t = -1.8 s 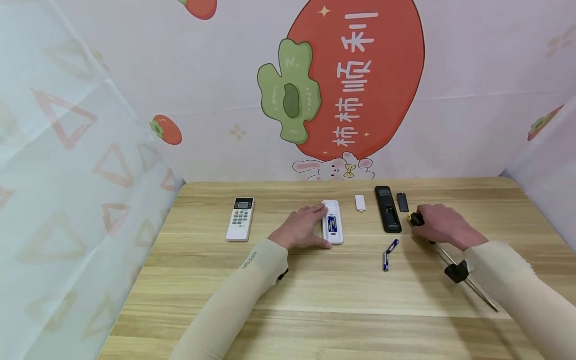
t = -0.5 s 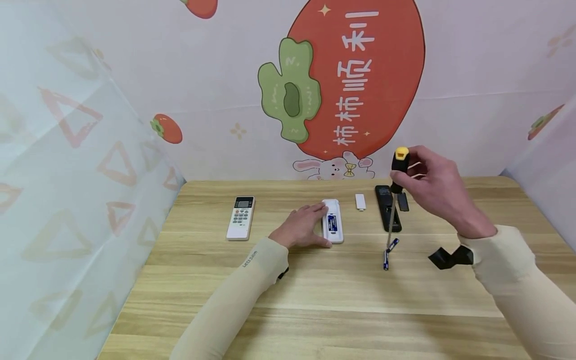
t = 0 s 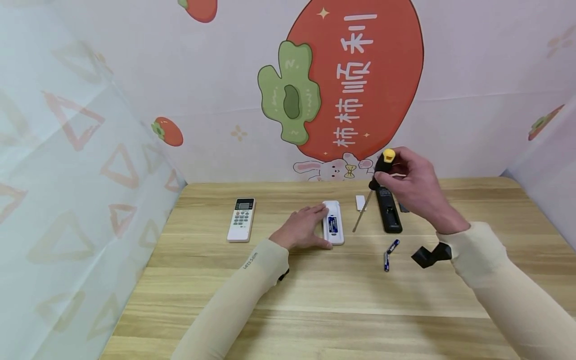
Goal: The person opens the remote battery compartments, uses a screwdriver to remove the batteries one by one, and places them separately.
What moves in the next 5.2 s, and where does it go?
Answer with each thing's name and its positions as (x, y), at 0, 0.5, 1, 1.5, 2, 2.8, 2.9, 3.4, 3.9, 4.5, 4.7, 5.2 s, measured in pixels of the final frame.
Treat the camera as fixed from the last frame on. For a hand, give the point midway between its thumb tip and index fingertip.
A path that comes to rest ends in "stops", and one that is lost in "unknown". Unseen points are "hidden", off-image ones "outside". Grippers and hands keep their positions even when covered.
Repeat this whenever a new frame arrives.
black and yellow screwdriver: (372, 190) (362, 184) (359, 184) (357, 183) (355, 190) (353, 188) (353, 187) (348, 187) (343, 196) (349, 206) (351, 208) (357, 211)
right hand: (376, 166) (366, 162) (364, 162) (362, 162) (358, 169) (353, 168) (353, 167) (348, 168) (337, 185) (343, 206) (345, 210) (351, 214)

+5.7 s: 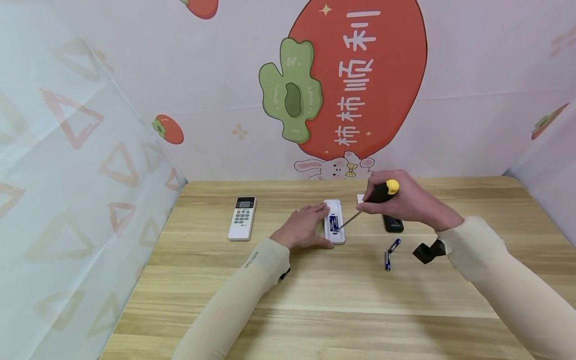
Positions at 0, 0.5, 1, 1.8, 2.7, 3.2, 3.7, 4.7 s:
black and yellow screwdriver: (364, 208) (377, 212) (379, 225) (373, 234) (376, 224) (377, 221) (383, 221) (383, 221)
blue battery: (336, 223) (336, 223) (336, 223) (336, 223) (336, 222) (335, 217) (337, 216) (374, 238)
right hand: (359, 208) (375, 213) (376, 235) (369, 250) (373, 241) (374, 237) stops

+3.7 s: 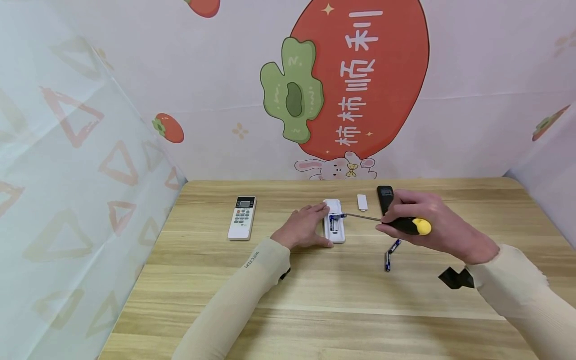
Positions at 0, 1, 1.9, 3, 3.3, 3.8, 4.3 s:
black and yellow screwdriver: (384, 222) (384, 222) (374, 215) (363, 208) (361, 207) (357, 207) (355, 194)
blue battery: (338, 217) (375, 238) stops
right hand: (381, 235) (380, 236) (371, 220) (359, 213) (356, 213) (353, 213) (349, 194)

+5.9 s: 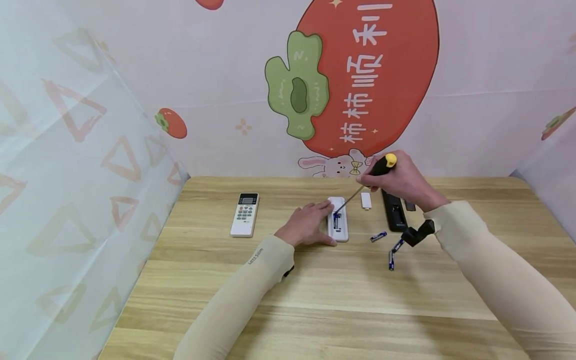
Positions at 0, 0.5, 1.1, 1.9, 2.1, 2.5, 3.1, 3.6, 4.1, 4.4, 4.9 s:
black and yellow screwdriver: (364, 184) (361, 184) (361, 178) (370, 178) (372, 178) (376, 179) (379, 182) (380, 184) (382, 188) (383, 189) (388, 189)
right hand: (356, 179) (354, 179) (354, 171) (363, 170) (364, 171) (368, 172) (370, 176) (371, 178) (375, 182) (376, 184) (380, 184)

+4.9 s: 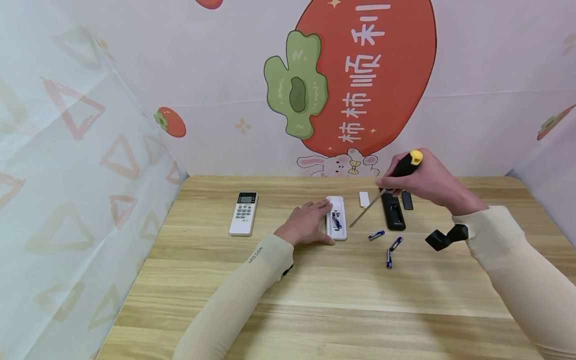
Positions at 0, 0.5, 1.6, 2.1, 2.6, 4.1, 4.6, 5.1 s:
black and yellow screwdriver: (386, 188) (398, 188) (435, 226) (445, 244) (449, 257) (431, 255) stops
right hand: (378, 183) (388, 182) (418, 220) (425, 238) (428, 250) (378, 223) (346, 203) (324, 201)

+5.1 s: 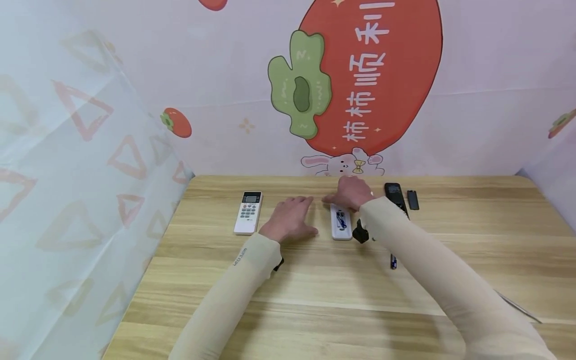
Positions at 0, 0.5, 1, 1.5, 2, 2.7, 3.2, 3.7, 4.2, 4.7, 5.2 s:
white remote with open battery compartment: (341, 218) (343, 218) (355, 217) (360, 220) (362, 219) (358, 211) (352, 207) stops
blue battery: (342, 221) (346, 221) (361, 223) (369, 229) (371, 231) (374, 234) (374, 234) hidden hidden hidden hidden
right hand: (329, 201) (333, 201) (346, 201) (351, 200) (354, 196) (349, 191) (344, 193) (341, 193) (344, 191) (344, 192) (351, 192)

